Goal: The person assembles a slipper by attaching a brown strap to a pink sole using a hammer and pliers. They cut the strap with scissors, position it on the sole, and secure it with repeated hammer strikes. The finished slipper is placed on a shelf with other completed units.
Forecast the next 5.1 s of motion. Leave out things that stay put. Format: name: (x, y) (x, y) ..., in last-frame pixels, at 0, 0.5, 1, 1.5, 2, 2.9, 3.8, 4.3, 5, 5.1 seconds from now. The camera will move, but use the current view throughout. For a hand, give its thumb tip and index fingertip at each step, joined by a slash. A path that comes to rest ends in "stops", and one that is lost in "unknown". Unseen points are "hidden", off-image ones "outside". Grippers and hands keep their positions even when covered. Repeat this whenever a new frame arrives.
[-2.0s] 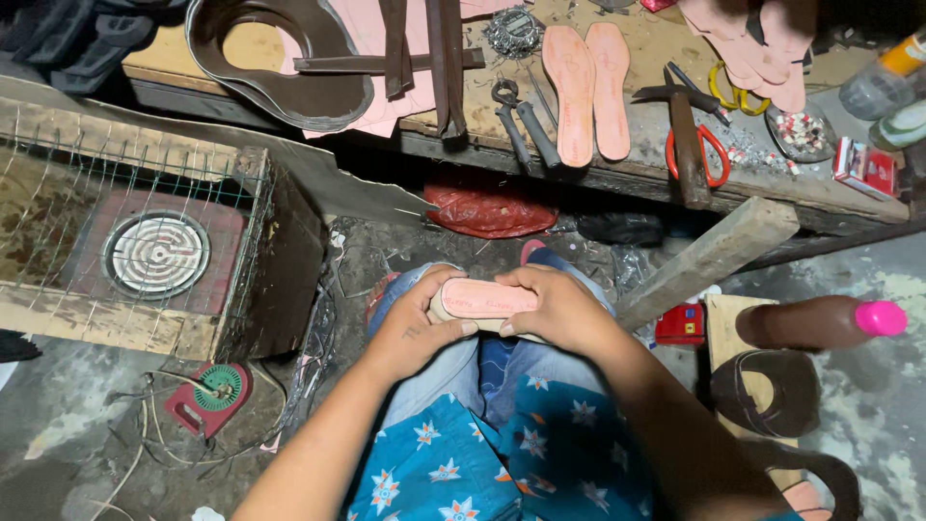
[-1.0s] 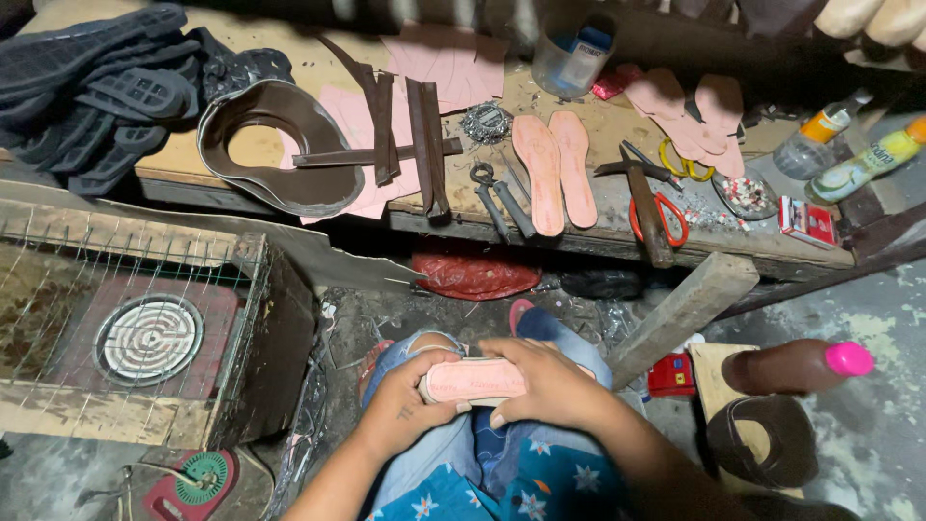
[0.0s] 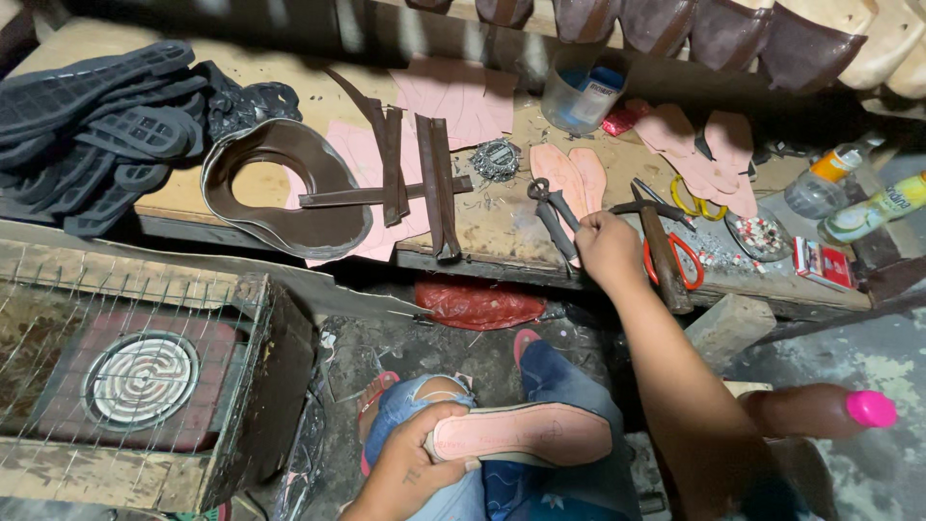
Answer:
wooden shoe last with pink insole: (521, 436) (521, 443) (526, 447) (527, 443) (520, 424) (540, 423) stops
left hand: (471, 467)/(467, 414) (473, 474)/(469, 424) (476, 479)/(470, 426) (477, 477)/(473, 424) (478, 457)/(476, 405) (480, 451)/(481, 403) stops
right hand: (584, 229)/(585, 224) (513, 207)/(508, 203) (492, 207)/(493, 205) (519, 205)/(521, 199) (494, 360)/(483, 348) (467, 415)/(469, 400) (460, 431)/(456, 403) (455, 432)/(457, 422) (452, 427)/(457, 418) (451, 435)/(455, 423)

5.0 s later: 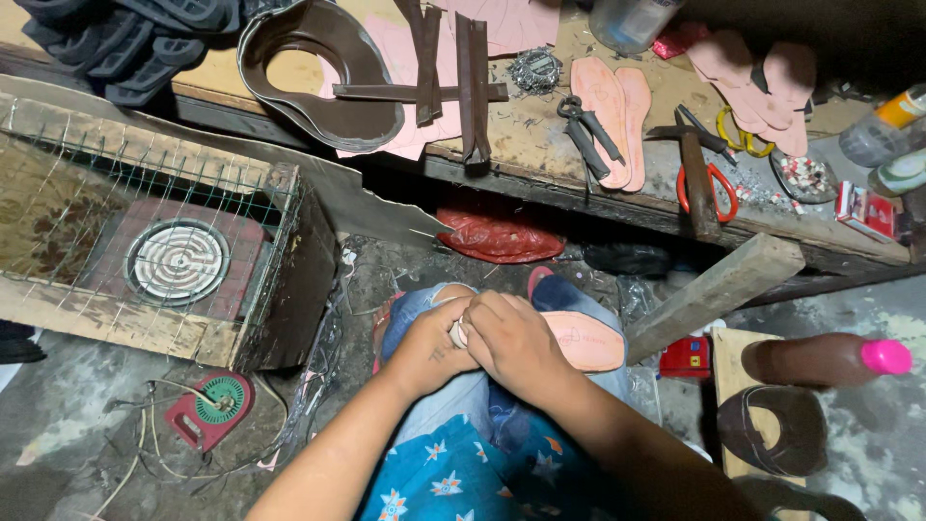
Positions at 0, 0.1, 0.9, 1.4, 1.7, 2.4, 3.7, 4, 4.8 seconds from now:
wooden shoe last with pink insole: (550, 336) (548, 337) (530, 340) (530, 339) (528, 335) (537, 337) (532, 328) (522, 370) (520, 400)
hammer with wooden handle: (696, 175) (696, 175) (694, 169) (715, 154) (588, 283) (508, 359) (697, 194) stops
left hand: (492, 357)/(492, 314) (491, 358)/(490, 318) (478, 360)/(482, 315) (476, 360)/(479, 314) (480, 355)/(484, 311) (483, 354)/(486, 310) (543, 358)/(546, 287) (480, 322)/(552, 355) (494, 361)/(518, 306)
right hand: (465, 333)/(470, 325) (463, 340)/(468, 329) (637, 206)/(671, 182) (691, 178)/(714, 161) (584, 336)/(581, 317) (529, 406)/(532, 368) (645, 228)/(662, 203) (565, 318)/(565, 266) (548, 361)/(558, 294)

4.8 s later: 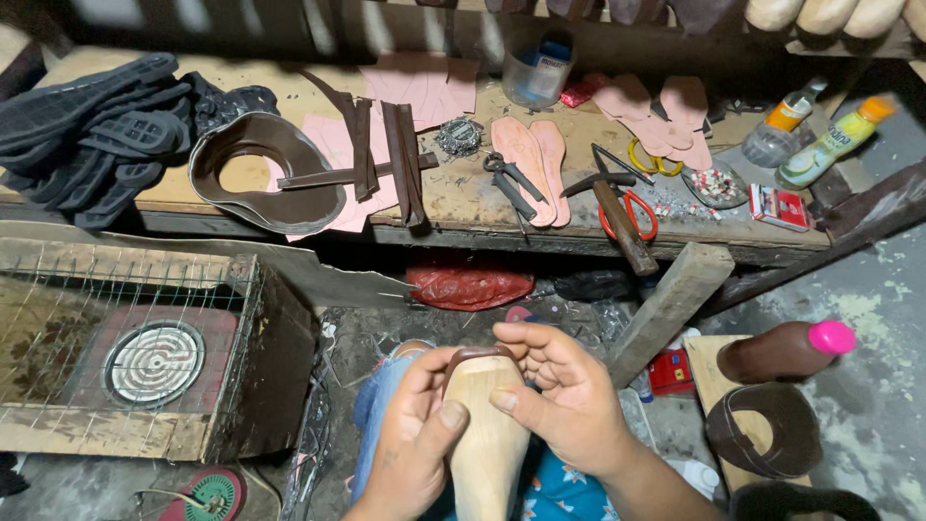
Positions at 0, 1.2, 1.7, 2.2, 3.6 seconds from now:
wooden shoe last with pink insole: (485, 441) (498, 447) (475, 363) (473, 376) (484, 388)
left hand: (450, 406)/(473, 349) (483, 477)/(521, 384) (484, 404)/(469, 329) (504, 424)/(517, 366) (528, 420)/(527, 386)
right hand: (506, 397)/(507, 331) (530, 399)/(510, 363) (556, 393)/(548, 360) (548, 411)/(545, 384) (478, 195)/(480, 189)

